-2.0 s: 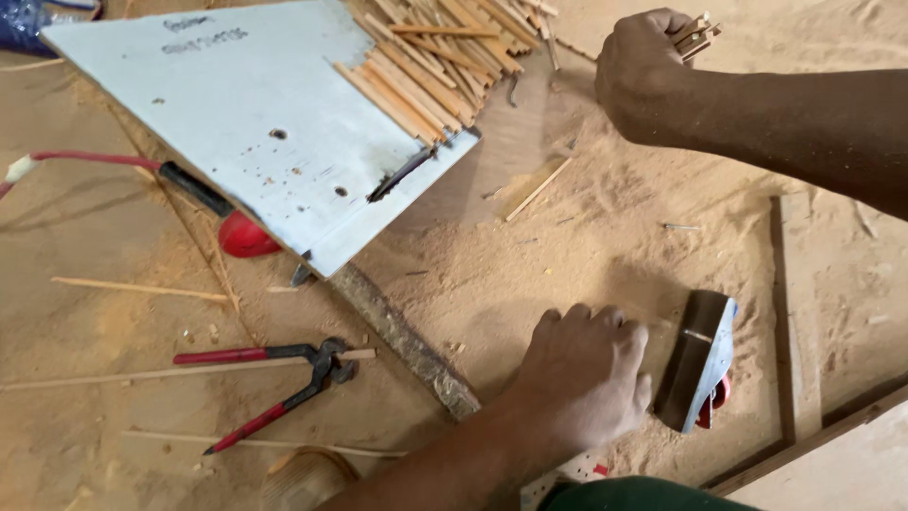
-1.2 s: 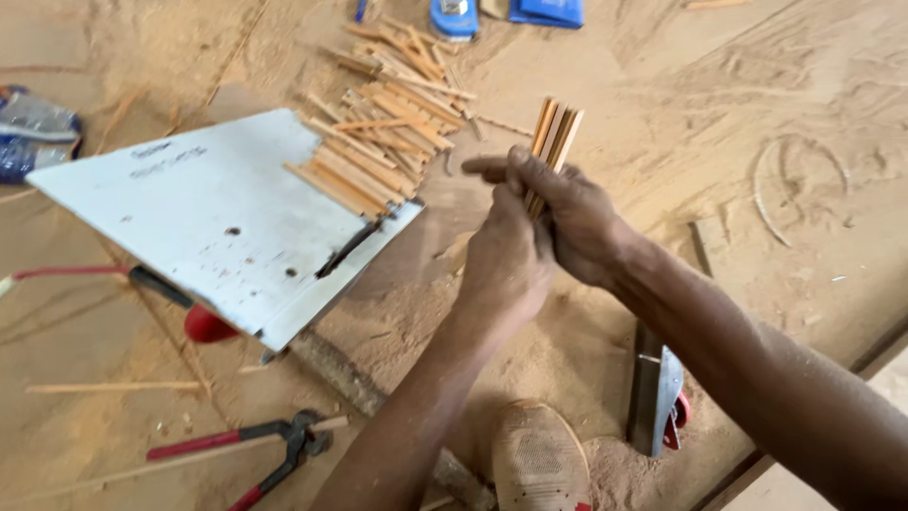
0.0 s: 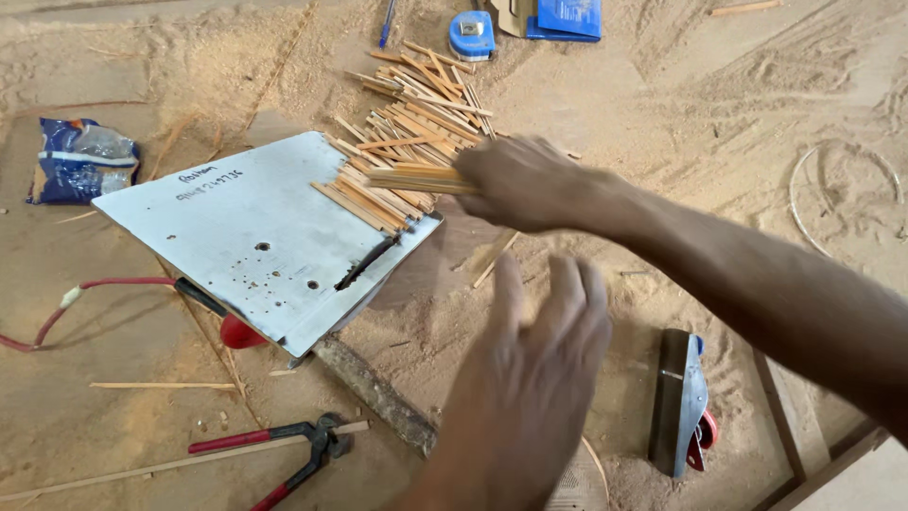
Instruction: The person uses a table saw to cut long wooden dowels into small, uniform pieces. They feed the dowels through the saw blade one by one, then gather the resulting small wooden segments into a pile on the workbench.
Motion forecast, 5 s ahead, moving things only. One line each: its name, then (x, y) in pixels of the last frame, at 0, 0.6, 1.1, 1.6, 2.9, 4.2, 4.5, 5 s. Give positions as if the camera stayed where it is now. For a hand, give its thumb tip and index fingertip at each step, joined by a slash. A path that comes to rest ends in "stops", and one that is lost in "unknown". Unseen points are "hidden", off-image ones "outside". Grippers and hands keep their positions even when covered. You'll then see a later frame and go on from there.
small table saw with white top: (270, 234) (270, 234) (264, 251) (262, 253) (270, 247) (264, 254) (271, 255) (277, 256)
small bundle of wooden sticks: (426, 179) (435, 178) (407, 237) (399, 243) (393, 256) (481, 268) (503, 150) hidden
left hand: (564, 375)/(569, 296) (274, 487)/(244, 471) (285, 371)/(274, 330) (294, 353)/(293, 329) (295, 348)/(293, 329) (293, 350)/(295, 332) (292, 355)/(295, 334) (297, 355)/(297, 338)
right hand: (463, 200)/(482, 200) (463, 196)/(486, 197) (422, 264)/(435, 277) (416, 272)/(443, 275) (405, 285)/(423, 296) (470, 252)/(468, 268) (483, 160)/(487, 160) (452, 154)/(434, 137)

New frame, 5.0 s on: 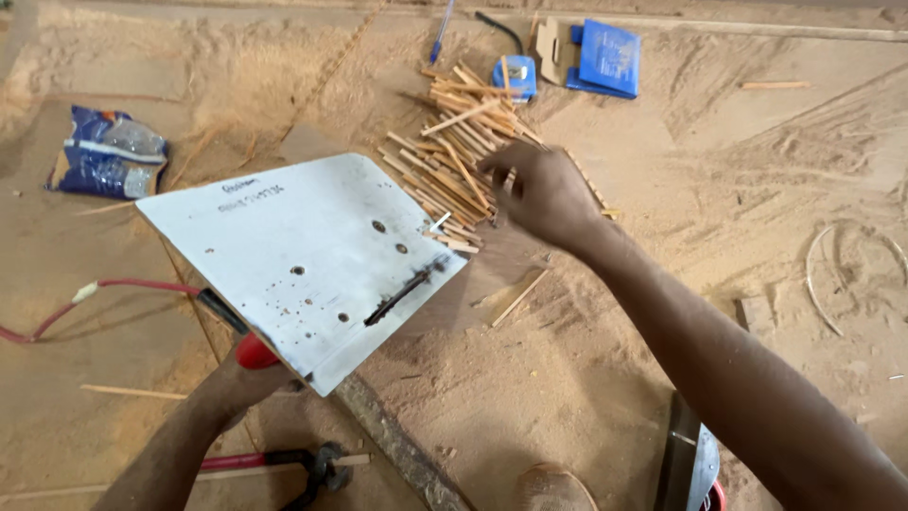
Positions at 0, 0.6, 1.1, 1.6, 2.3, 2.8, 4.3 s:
small table saw with white top: (305, 264) (301, 268) (305, 269) (311, 270) (265, 296) (349, 246) (330, 284)
handful of small wood offcuts: (448, 234) (451, 239) (554, 182) (500, 251) (581, 246) (533, 258) (585, 294)
left hand: (310, 367)/(309, 347) (308, 371)/(309, 348) (311, 376)/(310, 349) (307, 374)/(307, 350) (296, 352)/(279, 327) (378, 316)/(360, 293) (572, 298)/(563, 293)
right hand: (500, 187)/(483, 168) (445, 247)/(447, 238) (542, 172)/(540, 182) (507, 256)/(500, 248) (560, 261)/(558, 260) (543, 258)/(536, 257) (582, 299)/(571, 278)

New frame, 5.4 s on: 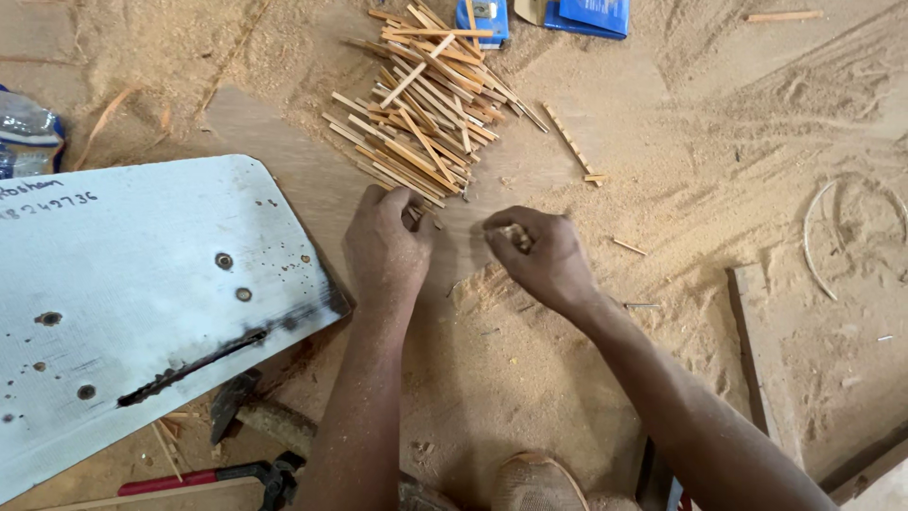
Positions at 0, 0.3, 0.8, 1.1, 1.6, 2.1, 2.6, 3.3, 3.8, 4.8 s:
handful of small wood offcuts: (514, 236) (432, 225) (426, 222) (429, 222) (459, 286) (468, 294) (457, 261) (435, 270) (426, 295) (438, 317)
short orange wooden stick: (783, 16) (783, 16) (783, 16) (783, 16) (783, 16) (783, 16) (783, 16) (783, 16) (714, 3) outside
left hand: (430, 217)/(414, 203) (412, 229)/(409, 214) (409, 227)/(413, 216) (396, 212)/(391, 189) (394, 213)/(398, 193) (409, 227)/(399, 221) (449, 250)/(477, 247) (411, 229)/(429, 245) (392, 251)/(412, 270) (437, 271)/(438, 302)
right hand: (494, 233)/(488, 225) (431, 228)/(436, 215) (439, 234)/(447, 226) (438, 234)/(450, 242) (471, 291)/(478, 297) (473, 289)/(478, 303) (467, 274)/(474, 261) (584, 151)/(596, 139) (720, 96)/(709, 87) (484, 46)/(498, 42)

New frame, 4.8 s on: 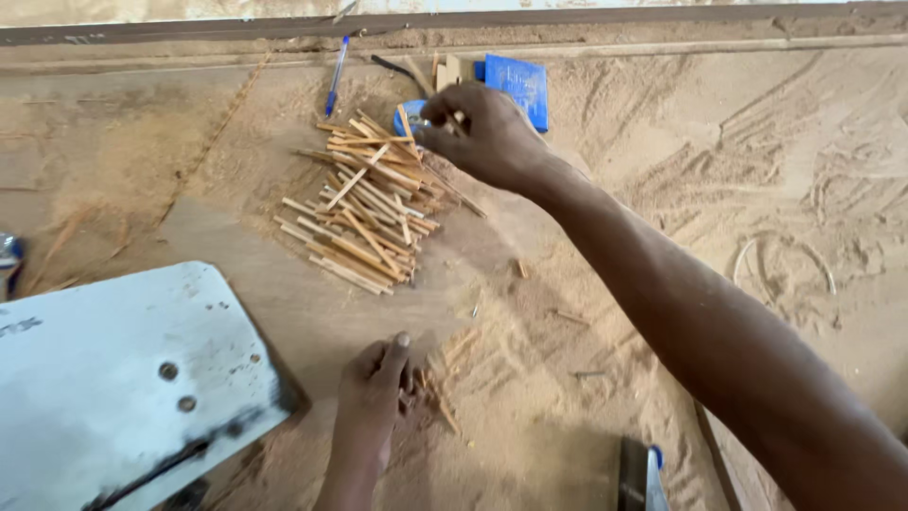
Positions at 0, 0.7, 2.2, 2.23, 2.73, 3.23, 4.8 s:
handful of small wood offcuts: (409, 386) (423, 399) (461, 436) (463, 439) (478, 437) (477, 452) outside
thin pale wooden stick: (445, 409) (445, 409) (452, 420) (457, 423) (474, 378) hidden hidden
left hand: (405, 339)/(408, 371) (422, 363)/(428, 366) (409, 395)/(463, 391) (415, 395)/(467, 390) (446, 394)/(481, 394) (447, 397)/(470, 423) outside
right hand: (429, 137)/(442, 132) (543, 342)/(540, 340) (535, 467)/(532, 445) (535, 468)/(532, 444) (522, 408)/(520, 389) (504, 352)/(499, 347) unknown

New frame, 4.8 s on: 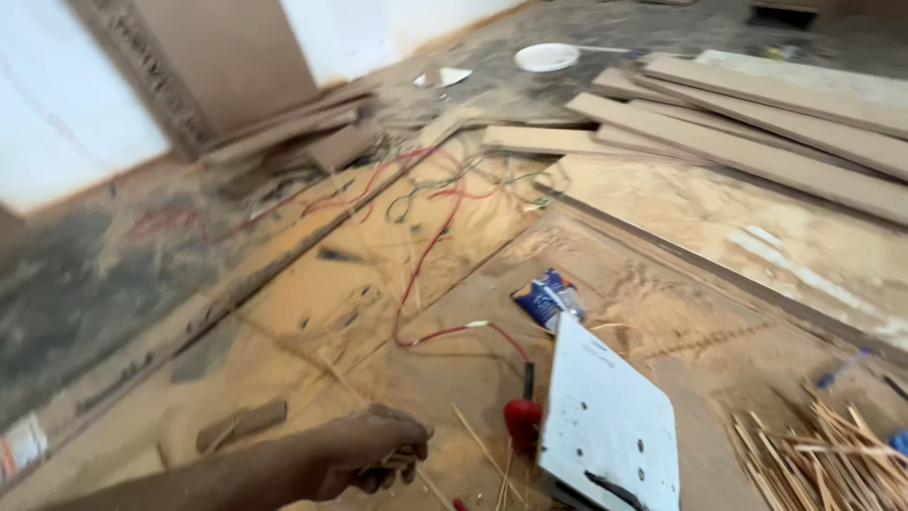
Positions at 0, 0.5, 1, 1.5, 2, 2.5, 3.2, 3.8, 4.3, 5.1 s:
large bunch of cut wooden sticks: (823, 461) (823, 461) (823, 461) (823, 461) (823, 461) (770, 306) (758, 312) (754, 332) (754, 355) (760, 353)
handful of small wood offcuts: (400, 458) (417, 390) hidden hidden hidden hidden hidden hidden hidden hidden
blue tape measure: (899, 444) (899, 444) (899, 444) (899, 444) (899, 444) (830, 267) outside stops
left hand: (431, 425)/(418, 449) (391, 383)/(415, 370) (350, 376)/(342, 363) (422, 239)/(422, 241) (653, 245)/(638, 259) (733, 315)/(704, 298) (741, 346)/(683, 339) (772, 357)/(703, 353) (785, 378)/(707, 358) (795, 373)/(704, 348)

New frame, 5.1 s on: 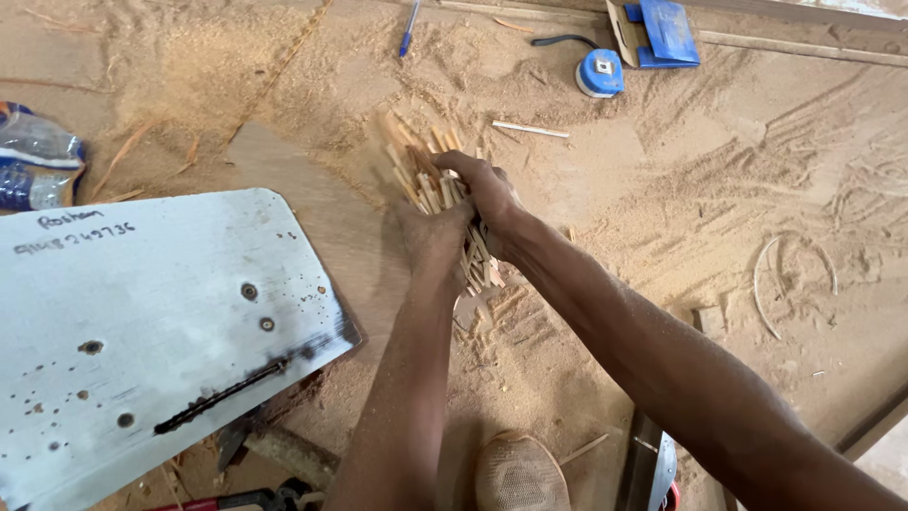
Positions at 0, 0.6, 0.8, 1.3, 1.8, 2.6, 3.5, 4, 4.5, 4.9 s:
large bunch of cut wooden sticks: (443, 202) (463, 144) (445, 185) (461, 186) (453, 193) (442, 189) (441, 190) (451, 182) (429, 181) (438, 183)
left hand: (483, 193)/(387, 194) (504, 171)/(417, 105) (485, 199)/(408, 131) (490, 200)/(395, 140) (489, 211)/(418, 158) (479, 206)/(405, 149) (468, 240)/(407, 155) (482, 211)/(424, 144) (463, 214)/(387, 163) (471, 211)/(388, 175)
right hand: (440, 159)/(428, 178) (524, 132)/(468, 124) (505, 153)/(453, 137) (523, 148)/(474, 126) (500, 160)/(457, 161) (492, 154)/(447, 141) (506, 141)/(445, 139) (529, 130)/(450, 133) (495, 138)/(433, 139) (470, 132)/(445, 145)

